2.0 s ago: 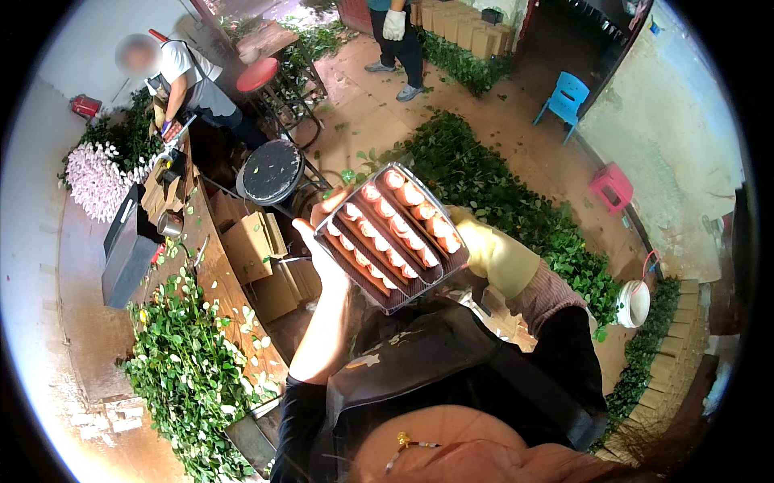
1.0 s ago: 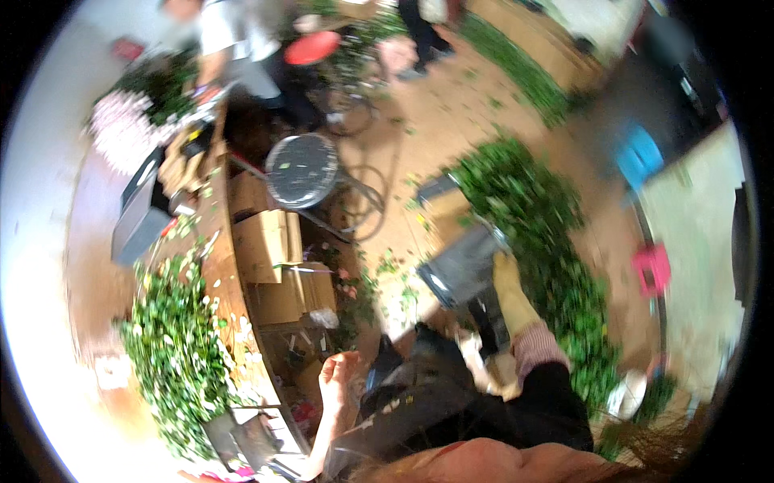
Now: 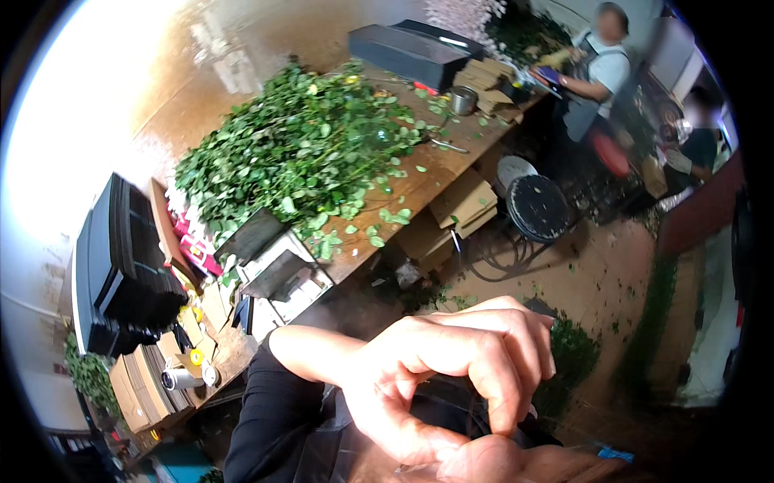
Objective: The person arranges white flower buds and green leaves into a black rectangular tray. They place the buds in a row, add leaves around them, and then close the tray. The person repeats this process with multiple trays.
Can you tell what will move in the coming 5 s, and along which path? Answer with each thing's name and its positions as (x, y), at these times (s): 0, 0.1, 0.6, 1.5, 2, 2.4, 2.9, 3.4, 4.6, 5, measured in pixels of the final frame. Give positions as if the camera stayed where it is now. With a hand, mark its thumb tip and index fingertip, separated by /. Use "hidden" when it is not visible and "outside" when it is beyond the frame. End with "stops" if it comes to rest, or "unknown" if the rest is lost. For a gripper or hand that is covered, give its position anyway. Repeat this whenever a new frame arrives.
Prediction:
black corrugated sheet: hidden hidden (32, 295) (76, 292) (93, 238) (207, 150) (229, 204) (265, 264) (248, 249) (251, 243)
left hand: (460, 468)/(488, 441) (348, 469)/(394, 452) (64, 383)/(59, 379) (99, 331)/(91, 330) (108, 237)/(95, 237) (161, 195)/(127, 176) (221, 239)/(237, 249) (269, 287)/(268, 284) (292, 274)/(277, 250) (246, 276)/(250, 284)
right hand: (470, 344)/(472, 336) (460, 328)/(462, 316) (249, 273)/(241, 254) (258, 273)/(256, 264) (193, 257)/(183, 206) (236, 98)/(217, 84) (217, 141)/(212, 137) (255, 230)/(256, 230) (263, 298)/(253, 294) (219, 313)/(211, 316)

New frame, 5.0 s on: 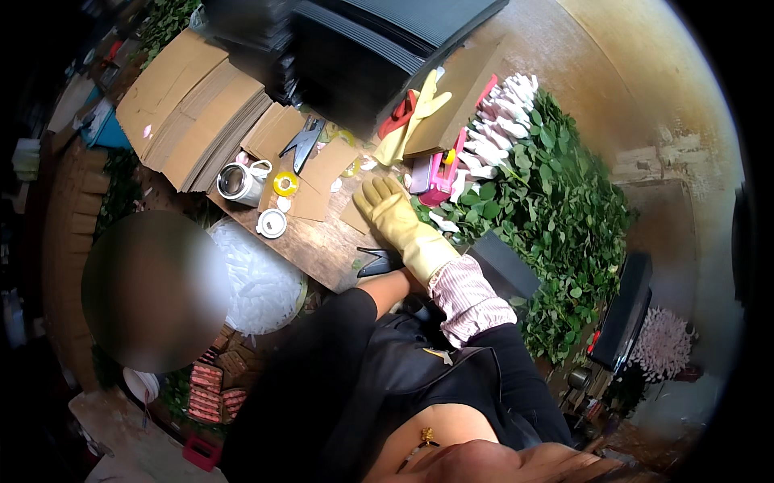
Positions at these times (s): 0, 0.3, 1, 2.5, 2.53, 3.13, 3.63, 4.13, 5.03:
small brown cardboard piece: (365, 210) (377, 225) (439, 278) (458, 278) stops
leafy rose stem: hidden hidden hidden (511, 289) (513, 285) (523, 246) (584, 285) (483, 330) (521, 356)
left hand: (423, 234)/(412, 232) (431, 241)/(415, 231) (418, 286)/(436, 264) (408, 294)/(432, 286) (408, 293)/(432, 286) (408, 292)/(436, 282) (416, 292)/(440, 280) (414, 290)/(429, 275) (415, 292)/(429, 276)
right hand: (367, 211)/(357, 195) (369, 234)/(365, 225) (447, 276)/(444, 283) (511, 307)/(512, 306) (514, 303)/(517, 302) (538, 262)/(535, 248) (592, 325)/(600, 316) (498, 358)/(500, 348) (570, 325)/(579, 310)

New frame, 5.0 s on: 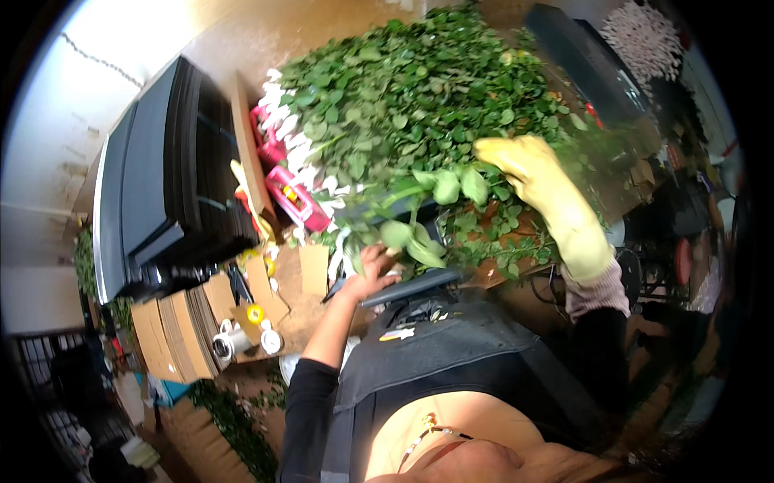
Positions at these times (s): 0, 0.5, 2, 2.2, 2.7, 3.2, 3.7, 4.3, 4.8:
leafy rose stem: (460, 179) (489, 246) hidden hidden hidden hidden hidden hidden hidden
leafy rose stem: hidden hidden (456, 166) (477, 218) (480, 239) hidden hidden hidden hidden
leafy rose stem: hidden hidden hidden hidden hidden (440, 165) (459, 175) (484, 224) hidden
left hand: (397, 279)/(394, 258) (401, 279)/(388, 238) (393, 268)/(387, 268) (396, 269)/(388, 258) (397, 270)/(390, 246) (387, 261)/(384, 250) (385, 257)/(385, 251) (388, 260)/(385, 237) (387, 261)/(385, 238)
right hand: (511, 168)/(486, 155) (510, 242)/(510, 239) (510, 163)/(491, 153) (508, 208)/(499, 201) (494, 233)/(487, 225) (452, 178)/(447, 169) (524, 177)/(499, 161) (512, 219)/(503, 213) (465, 159)/(456, 159)

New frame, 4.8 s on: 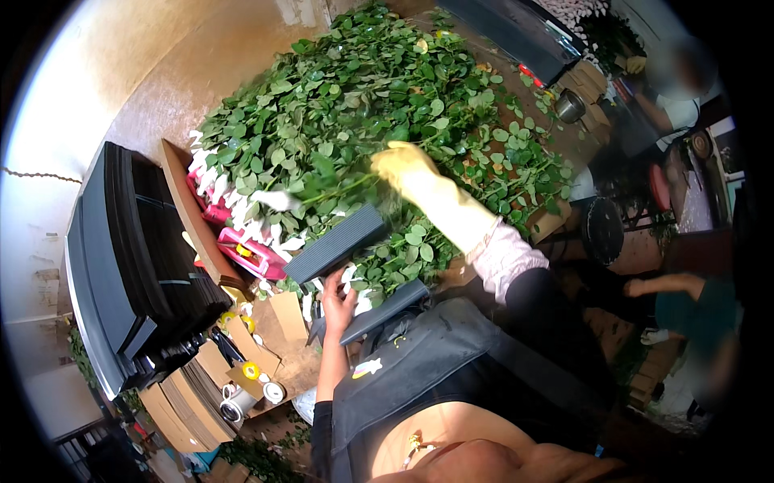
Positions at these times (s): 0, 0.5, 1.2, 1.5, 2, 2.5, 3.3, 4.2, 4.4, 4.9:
leafy rose stem: (375, 175) (411, 219) hidden hidden hidden hidden hidden hidden hidden hidden
leafy rose stem: hidden hidden hidden (298, 135) (329, 143) (332, 129) (364, 162) (335, 201) (410, 226) (405, 232)
right hand: (397, 169)/(388, 171) (430, 212)/(425, 212) (401, 195)/(392, 187) (308, 133)/(309, 127) (340, 141)/(337, 140) (333, 138)/(327, 136) (388, 166)/(368, 166) (373, 180)/(336, 181) (431, 212)/(421, 209) (387, 253)/(380, 242)

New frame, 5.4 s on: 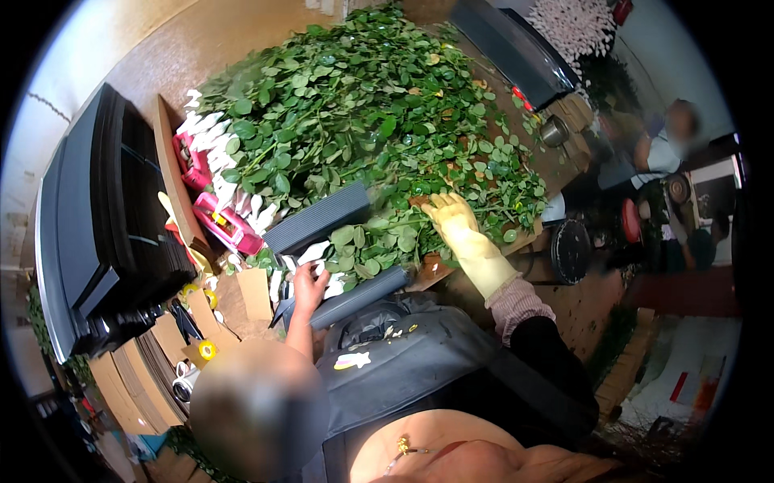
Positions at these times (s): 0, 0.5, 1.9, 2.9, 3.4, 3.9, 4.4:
leafy rose stem: (405, 223) (420, 203) (405, 209) hidden hidden hidden hidden
bunch of white bud sleeves: hidden hidden (327, 271) (327, 271) (327, 271) (284, 284) (287, 289)
left hand: (327, 270)/(316, 261) (326, 273)/(315, 255) (332, 267)/(320, 258) (305, 256)/(314, 264) (315, 259)/(310, 265) (297, 273)/(291, 281) (297, 284)/(295, 290)
right hand: (439, 219)/(430, 205) (469, 189)/(450, 184) (435, 204)/(427, 194) (344, 248)/(349, 240) (343, 249)/(346, 240) (345, 256)/(347, 243) (345, 263)/(346, 243)

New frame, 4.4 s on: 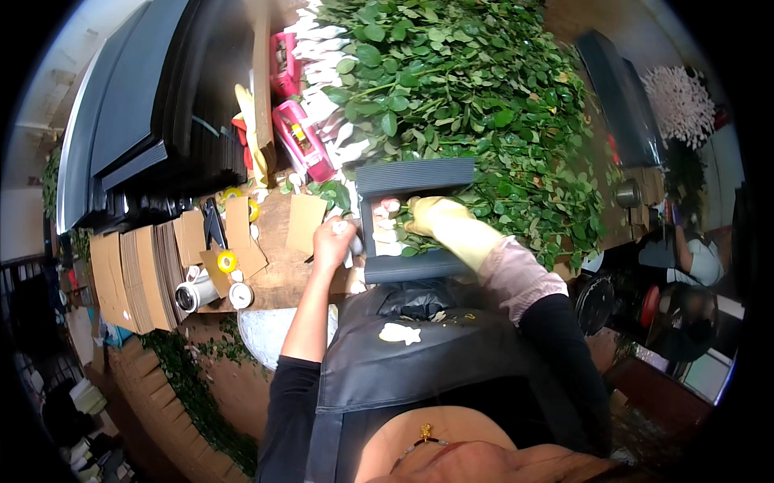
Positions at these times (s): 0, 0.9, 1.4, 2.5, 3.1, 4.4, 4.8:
bunch of white bud sleeves: (343, 229) (369, 246) (357, 266) hidden hidden hidden hidden
left hand: (353, 227)/(348, 232) (391, 252)/(380, 246) (339, 248)/(341, 252) (393, 256)/(376, 214) (388, 242)/(380, 218) (389, 221)/(373, 211) (390, 221)/(374, 208)
right hand: (412, 227)/(419, 208) (416, 253)/(412, 241) (417, 245)/(417, 242) (415, 248)/(413, 240) (403, 231)/(407, 221) (402, 219)/(394, 210) (398, 217)/(384, 207)

